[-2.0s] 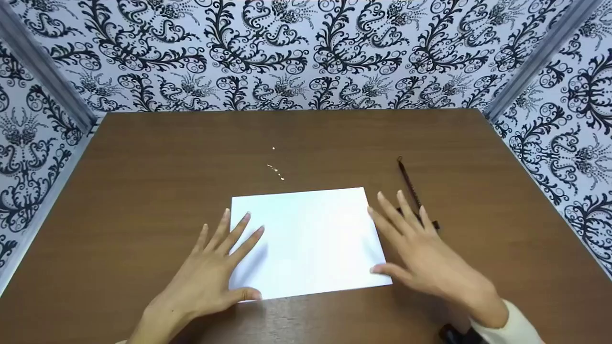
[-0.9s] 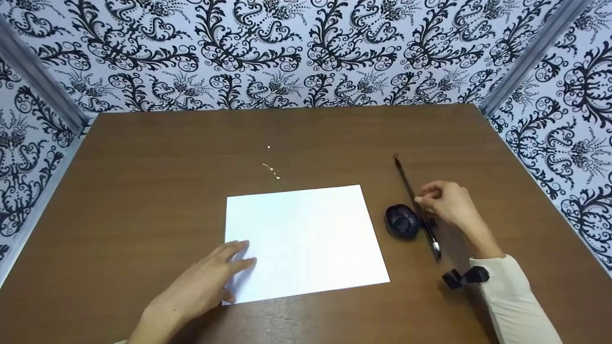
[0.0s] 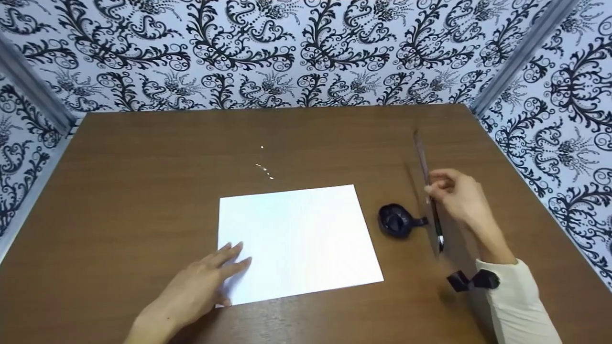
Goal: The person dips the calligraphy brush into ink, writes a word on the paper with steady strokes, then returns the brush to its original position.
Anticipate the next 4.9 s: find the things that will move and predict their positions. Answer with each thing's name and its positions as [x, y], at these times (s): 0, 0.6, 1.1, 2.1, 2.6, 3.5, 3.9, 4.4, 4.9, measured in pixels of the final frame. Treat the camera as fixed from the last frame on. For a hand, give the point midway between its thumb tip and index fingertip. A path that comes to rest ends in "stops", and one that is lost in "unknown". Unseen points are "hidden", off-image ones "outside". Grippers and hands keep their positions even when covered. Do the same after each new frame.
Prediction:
dark brown calligraphy brush: [428, 191] [439, 164] [424, 169] [432, 153] [379, 149] [286, 158] [263, 164] [260, 166] [257, 168]
right hand: [431, 183] [434, 173] [420, 178] [422, 167] [367, 162] [280, 170] [258, 175] [256, 175] [253, 180]

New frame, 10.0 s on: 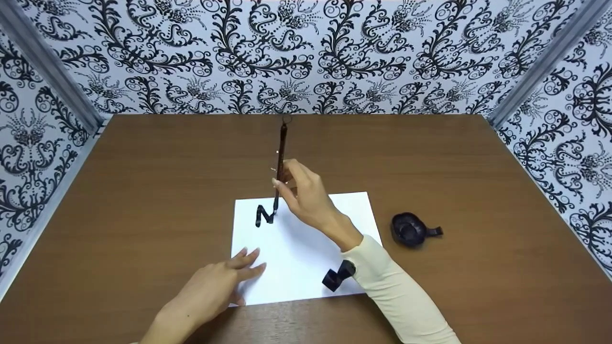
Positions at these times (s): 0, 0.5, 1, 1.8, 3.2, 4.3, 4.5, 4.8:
dark brown calligraphy brush: [280, 169] [282, 167] [285, 166] [302, 157] [301, 166] stops
right hand: [276, 179] [278, 177] [280, 175] [295, 167] [294, 176] [295, 181] stops

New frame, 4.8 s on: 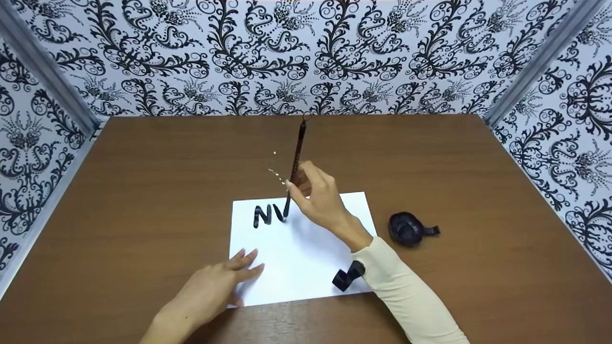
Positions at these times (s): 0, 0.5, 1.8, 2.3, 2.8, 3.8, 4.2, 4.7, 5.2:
dark brown calligraphy brush: [295, 170] [293, 172] [301, 166] [303, 164] [305, 163] [320, 162] [317, 164] stops
right hand: [291, 182] [290, 184] [296, 177] [299, 173] [300, 172] [312, 171] [310, 174] [309, 175] [310, 179]

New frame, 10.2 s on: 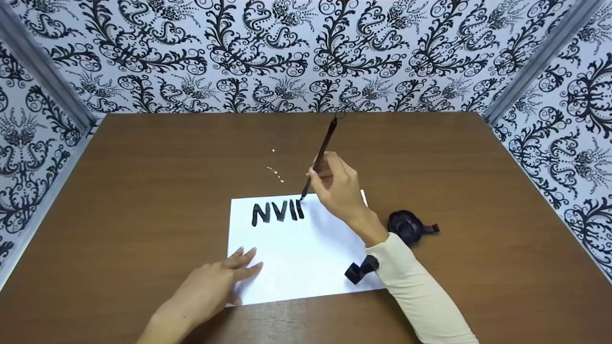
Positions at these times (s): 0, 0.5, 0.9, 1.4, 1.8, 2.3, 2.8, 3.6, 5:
dark brown calligraphy brush: [319, 160] [317, 162] [317, 161] [314, 163] [309, 166] [303, 172] [302, 171] [343, 155] [334, 161]
right hand: [314, 169] [312, 172] [313, 171] [313, 174] [308, 178] [302, 184] [301, 184] [336, 166] [328, 172]

